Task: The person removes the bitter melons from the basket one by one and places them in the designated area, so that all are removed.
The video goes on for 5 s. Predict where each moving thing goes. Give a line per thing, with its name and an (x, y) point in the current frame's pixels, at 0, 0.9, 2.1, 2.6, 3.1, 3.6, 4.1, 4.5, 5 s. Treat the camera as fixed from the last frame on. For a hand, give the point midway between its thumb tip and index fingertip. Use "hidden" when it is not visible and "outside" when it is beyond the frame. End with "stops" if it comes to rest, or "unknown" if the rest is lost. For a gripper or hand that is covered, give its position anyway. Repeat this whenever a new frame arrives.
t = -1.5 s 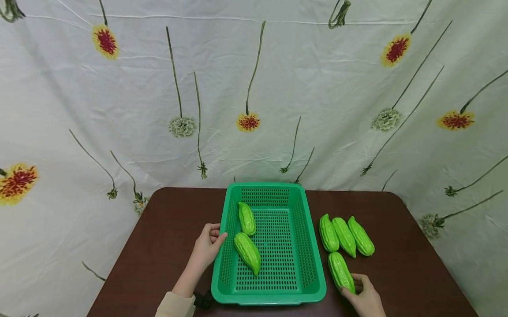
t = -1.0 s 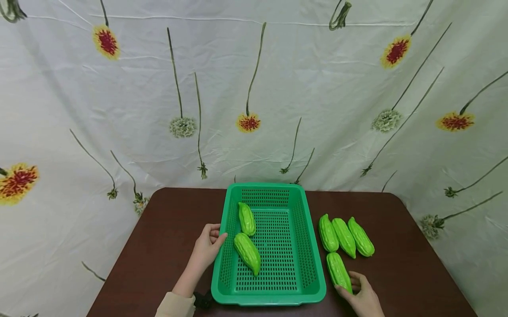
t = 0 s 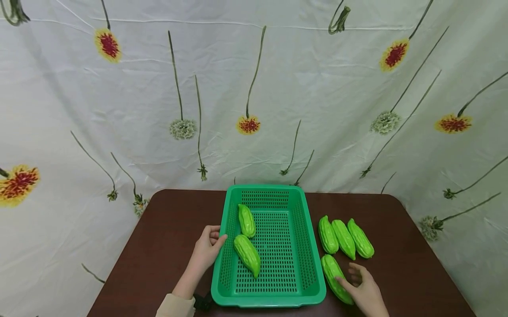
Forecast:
green bitter melon: (247, 221) (247, 221) (247, 221) (247, 221) (247, 221) (246, 220) (250, 215) (256, 206) (267, 198)
right hand: (330, 266) (315, 229) (253, 203) (242, 209) (237, 218) (237, 222) (242, 216) (249, 208) (259, 200)

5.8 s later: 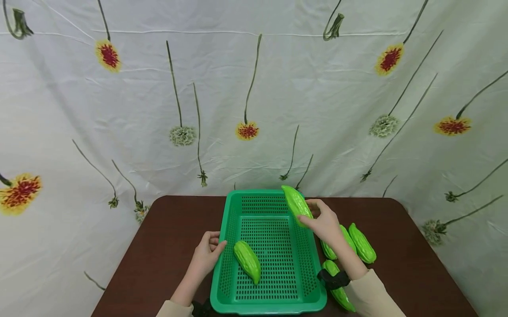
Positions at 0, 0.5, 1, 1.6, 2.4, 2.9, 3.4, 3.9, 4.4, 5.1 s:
green bitter melon: (298, 206) (318, 217) (338, 235) (355, 262) (359, 284) stops
right hand: (292, 208) (311, 218) (331, 236) (348, 262) (350, 284) (348, 284) (348, 284) (351, 279) (352, 258) (325, 234)

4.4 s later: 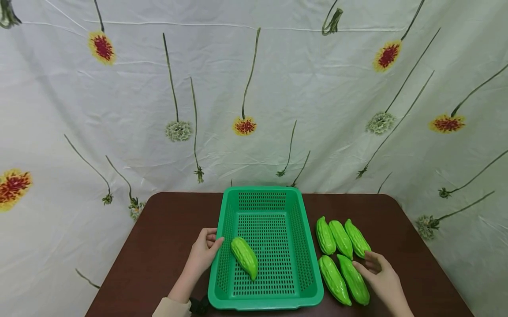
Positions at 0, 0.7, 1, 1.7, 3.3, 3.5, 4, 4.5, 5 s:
right hand: (348, 254) (322, 230) (307, 223) (266, 215) (228, 241) (228, 243) (231, 251) (232, 251) (232, 244)

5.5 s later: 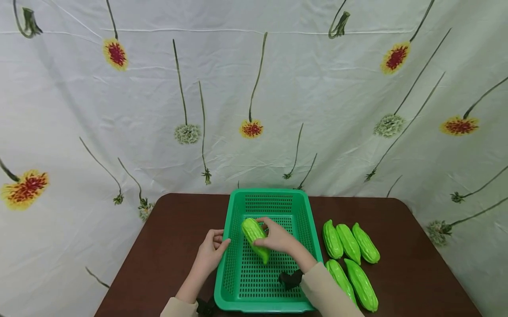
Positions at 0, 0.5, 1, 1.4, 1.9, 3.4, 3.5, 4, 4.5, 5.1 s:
green bitter melon: (256, 240) (268, 233) (290, 228) (316, 227) (342, 235) (386, 275) (385, 277) (385, 285) (383, 287) (382, 289)
right hand: (244, 231) (256, 225) (279, 219) (305, 217) (332, 225) (373, 262) (373, 265) (372, 273) (369, 277) (368, 278)

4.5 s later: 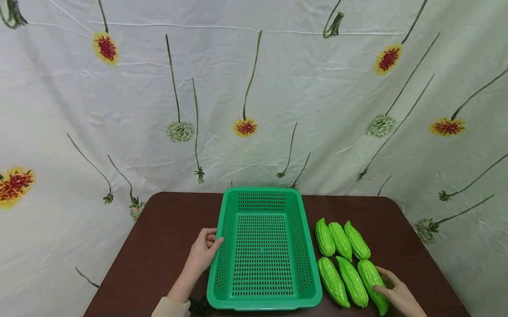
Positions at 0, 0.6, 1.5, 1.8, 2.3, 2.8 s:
right hand: (360, 274) (359, 275) (363, 262) (357, 249) (339, 232) (319, 223)

